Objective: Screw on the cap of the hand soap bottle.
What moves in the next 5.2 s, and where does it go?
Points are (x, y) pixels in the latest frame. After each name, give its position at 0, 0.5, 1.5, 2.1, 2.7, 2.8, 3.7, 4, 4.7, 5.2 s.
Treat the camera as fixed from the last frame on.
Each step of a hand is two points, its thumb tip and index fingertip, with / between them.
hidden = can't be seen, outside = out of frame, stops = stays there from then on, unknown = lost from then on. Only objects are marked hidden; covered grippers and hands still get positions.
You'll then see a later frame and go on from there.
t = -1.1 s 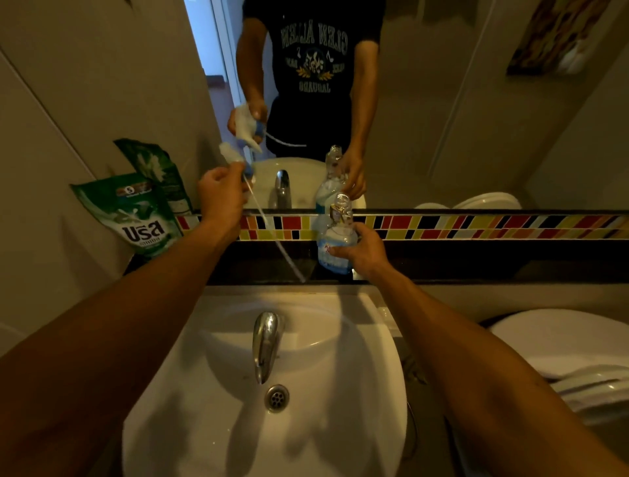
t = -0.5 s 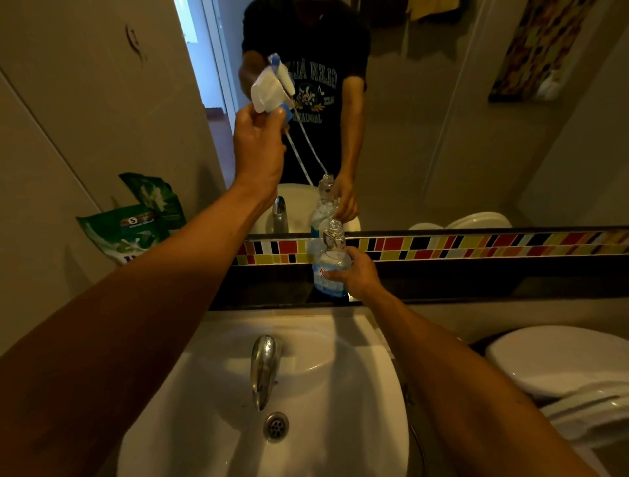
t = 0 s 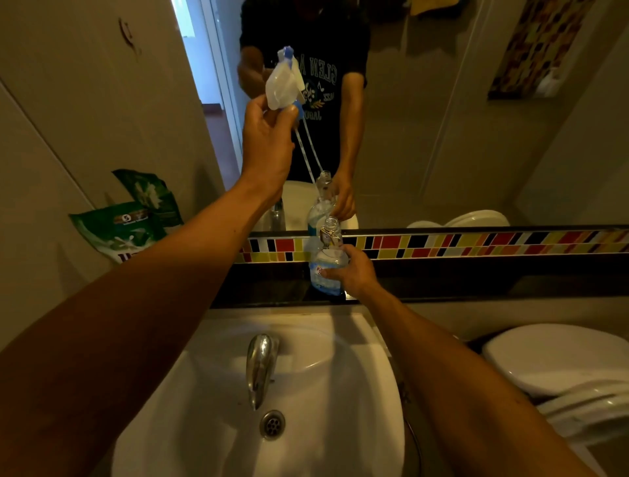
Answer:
white and blue trigger spray cap: (283, 86) (329, 189) (322, 200) (299, 203) (282, 209) (281, 209) (291, 200) stops
clear bottle with blue label: (329, 263) (329, 265) (330, 268) (317, 288) (305, 299) (304, 298) (312, 293) (315, 293) stops
left hand: (293, 109)/(276, 101) (341, 209)/(308, 187) (324, 221)/(317, 208) (303, 220)/(304, 217) (287, 223)/(284, 211) (290, 223)/(286, 211) (302, 220)/(291, 201) stops
right hand: (323, 275)/(333, 253) (322, 275)/(333, 253) (328, 272)/(330, 251) (318, 289)/(316, 270) (304, 299)/(304, 281) (303, 300)/(304, 281) (313, 292)/(313, 274) stops

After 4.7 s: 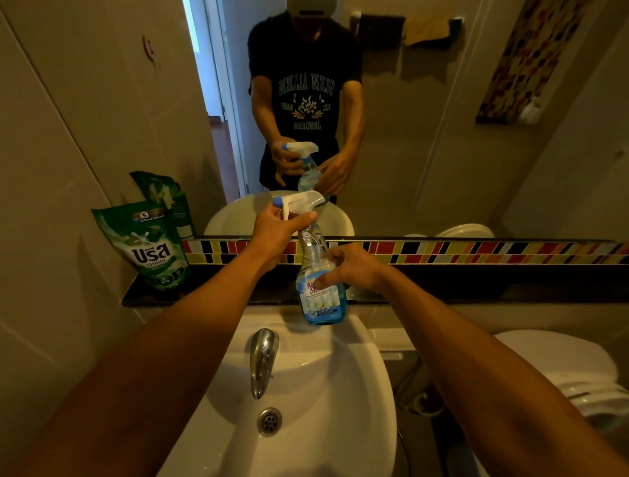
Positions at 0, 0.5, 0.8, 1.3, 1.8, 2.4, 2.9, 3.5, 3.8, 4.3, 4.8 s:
white and blue trigger spray cap: (302, 203) (302, 204) (298, 203) (298, 199) (294, 189) (295, 188) (293, 193) (303, 197) (310, 204) (332, 207) (349, 207)
clear bottle with blue label: (320, 286) (320, 286) (317, 285) (317, 280) (316, 268) (314, 267) (314, 275) (320, 276) (327, 276) (335, 268) (344, 260)
left hand: (311, 218)/(300, 203) (308, 219)/(298, 204) (312, 219)/(306, 213) (307, 214)/(305, 209) (303, 204)/(301, 198) (305, 205)/(292, 189) (304, 208)/(295, 192) (311, 215)/(311, 208) (319, 220)/(317, 214) (320, 248)/(312, 239) (291, 300)/(279, 279)
right hand: (319, 285)/(320, 270) (318, 284)/(319, 270) (316, 285)/(316, 268) (316, 279)/(317, 264) (315, 272)/(315, 256) (313, 269)/(313, 254) (313, 275)/(312, 260) (321, 277)/(317, 260) (327, 279)/(322, 261) (332, 274)/(333, 255) (345, 264)/(346, 245)

